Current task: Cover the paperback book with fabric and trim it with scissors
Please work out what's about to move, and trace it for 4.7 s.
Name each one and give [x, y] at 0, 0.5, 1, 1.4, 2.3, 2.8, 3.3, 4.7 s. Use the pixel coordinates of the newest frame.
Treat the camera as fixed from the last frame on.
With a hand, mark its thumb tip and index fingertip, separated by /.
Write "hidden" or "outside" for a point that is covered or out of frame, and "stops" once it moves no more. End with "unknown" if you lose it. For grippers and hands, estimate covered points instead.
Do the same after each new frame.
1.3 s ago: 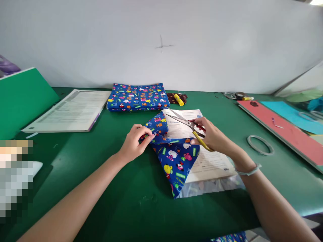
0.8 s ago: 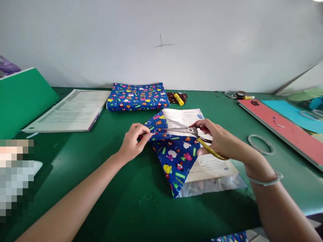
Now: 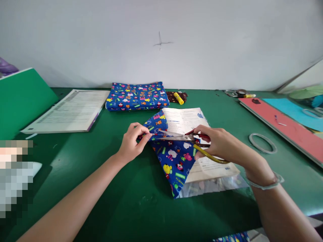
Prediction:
yellow and red handled scissors: [194, 141] [194, 140] [194, 142] [194, 142] [194, 143] [197, 134] [195, 134] [189, 143]
right hand: [192, 154]/[195, 136] [193, 153]/[195, 135] [193, 157]/[193, 138] [193, 157]/[196, 140] [192, 152]/[198, 142] [193, 146]/[199, 135] [190, 146]/[197, 132] [189, 149]/[194, 139]

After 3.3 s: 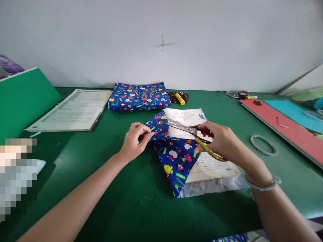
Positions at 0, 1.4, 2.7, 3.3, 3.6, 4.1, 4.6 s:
yellow and red handled scissors: [196, 134] [190, 144] [191, 135] [192, 135] [204, 121] [189, 122] [166, 125]
blue cartoon print fabric sheet: [175, 155] [175, 156] [176, 155] [175, 156] [176, 155] [188, 174] [192, 179]
paperback book: [194, 147] [194, 147] [194, 147] [194, 147] [194, 147] [190, 147] [177, 145]
left hand: [151, 133]/[150, 136] [151, 132]/[150, 135] [152, 139]/[150, 135] [151, 135]/[161, 126] [158, 140]/[159, 121] [165, 160]/[169, 131] [166, 175]/[170, 150]
right hand: [192, 146]/[199, 132] [190, 149]/[196, 139] [189, 142]/[189, 133] [188, 145]/[189, 138] [201, 124]/[207, 122] [191, 126]/[192, 120] [169, 129]/[165, 121]

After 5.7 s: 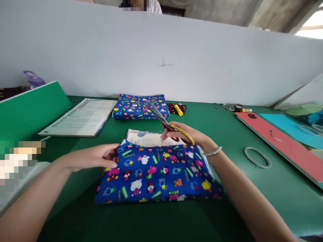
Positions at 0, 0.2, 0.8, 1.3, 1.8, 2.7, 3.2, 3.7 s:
yellow and red handled scissors: [171, 127] [175, 136] [180, 143] [192, 143] [205, 139] [193, 148] stops
blue cartoon print fabric sheet: [157, 173] [159, 173] [162, 179] stops
right hand: [164, 135]/[164, 134] [174, 141]/[174, 138] [177, 151]/[179, 139] [190, 148]/[188, 141] [199, 149]/[199, 140] [193, 156]/[189, 143] [191, 155]/[188, 143] [194, 153]/[189, 144]

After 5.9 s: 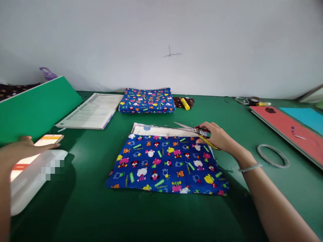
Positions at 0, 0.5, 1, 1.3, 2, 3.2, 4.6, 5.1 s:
yellow and red handled scissors: [198, 132] [198, 133] [198, 133] [197, 134] [197, 130] [201, 136] [191, 139] [195, 143]
right hand: [195, 141]/[197, 129] [195, 141]/[197, 129] [195, 140]/[198, 130] [195, 141]/[198, 131] [197, 134]/[198, 128] [194, 142]/[197, 134] [190, 141]/[189, 136] [196, 148]/[194, 140]

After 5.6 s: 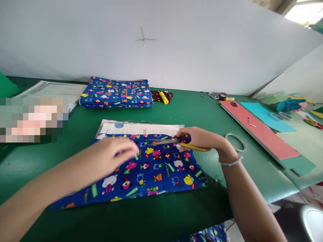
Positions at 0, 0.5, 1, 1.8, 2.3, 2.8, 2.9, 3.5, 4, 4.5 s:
yellow and red handled scissors: [178, 141] [181, 125] [173, 135] [176, 134] stops
left hand: [132, 148]/[136, 145] [139, 140]/[138, 136] [135, 139]/[139, 140] [136, 138]/[139, 137] [134, 139]/[140, 140] [135, 141]/[140, 142] [135, 140]/[140, 142] [136, 138]/[139, 138] stops
right hand: [178, 150]/[177, 141] [175, 135]/[177, 123] [172, 145]/[171, 132] [172, 139]/[174, 131] [174, 143]/[174, 131] [174, 142]/[174, 131] [175, 142]/[173, 131] [175, 142]/[176, 133] stops

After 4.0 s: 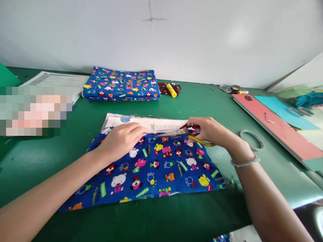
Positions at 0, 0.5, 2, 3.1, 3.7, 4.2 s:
yellow and red handled scissors: [187, 132] [187, 132] [188, 128] [179, 134] stops
right hand: [187, 137]/[190, 130] [187, 138]/[189, 131] [185, 139]/[187, 124] [177, 141]/[179, 130] stops

